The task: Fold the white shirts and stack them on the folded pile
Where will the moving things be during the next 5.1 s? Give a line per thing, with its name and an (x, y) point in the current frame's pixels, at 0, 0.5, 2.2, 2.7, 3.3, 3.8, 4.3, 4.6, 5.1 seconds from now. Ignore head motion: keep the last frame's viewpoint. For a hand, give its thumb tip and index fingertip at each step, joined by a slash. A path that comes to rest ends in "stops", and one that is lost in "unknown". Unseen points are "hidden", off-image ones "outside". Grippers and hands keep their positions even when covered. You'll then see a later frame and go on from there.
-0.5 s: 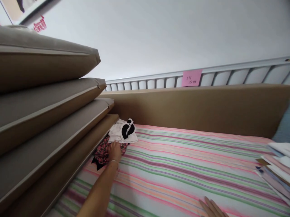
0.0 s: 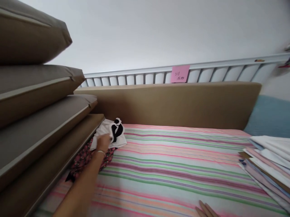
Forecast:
white shirt with black collar: (121, 169) outside outside outside outside outside outside outside outside

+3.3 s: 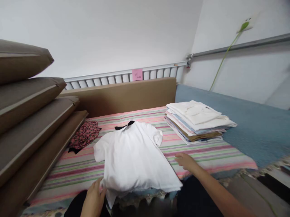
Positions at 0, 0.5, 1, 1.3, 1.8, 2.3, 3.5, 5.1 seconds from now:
white shirt with black collar: (134, 158) (135, 156) (136, 156) (135, 156) (127, 156) (127, 159) (133, 144) (125, 156)
left hand: (104, 186)/(102, 178) (136, 163)/(135, 153) (136, 165)/(137, 155) (136, 165)/(136, 155) (135, 165)/(136, 155) (135, 165)/(135, 156) (135, 122)/(132, 122) unknown
right hand: (175, 158)/(175, 156) (156, 137)/(158, 138) (161, 126)/(162, 126) (150, 125)/(149, 123) (157, 170)/(155, 158) (154, 199)/(150, 190) (140, 166)/(140, 162) (100, 160)/(96, 155)

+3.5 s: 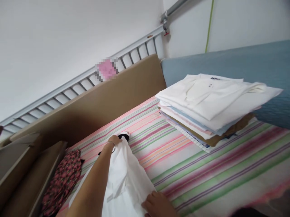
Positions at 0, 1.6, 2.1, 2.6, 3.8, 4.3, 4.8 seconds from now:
white shirt with black collar: (123, 184) outside outside outside outside hidden outside
right hand: (145, 216)/(144, 208) outside (79, 187)/(81, 184) unknown

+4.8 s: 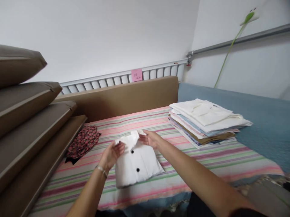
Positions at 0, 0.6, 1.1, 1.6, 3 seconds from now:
white shirt with black collar: (136, 160) (136, 157) (128, 157) (140, 158) (145, 165)
left hand: (115, 143)/(120, 144) (121, 183)/(128, 172) (91, 175)/(90, 167) (80, 191)/(84, 184) (131, 151)/(130, 152)
right hand: (143, 132)/(139, 135) (141, 177)/(133, 166) (121, 151)/(119, 150) (148, 148)/(144, 153) (145, 150)/(142, 146)

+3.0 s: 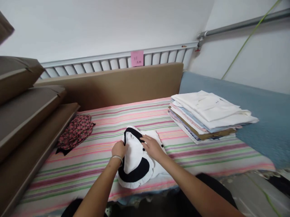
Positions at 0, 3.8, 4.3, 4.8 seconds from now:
white shirt with black collar: (140, 157) (175, 99) stops
pink floral shirt with black collar: (75, 133) (75, 133) (84, 137) (122, 165)
left hand: (127, 144)/(125, 145) (76, 158)/(76, 150) (97, 146)/(101, 145) (152, 175)/(157, 170)

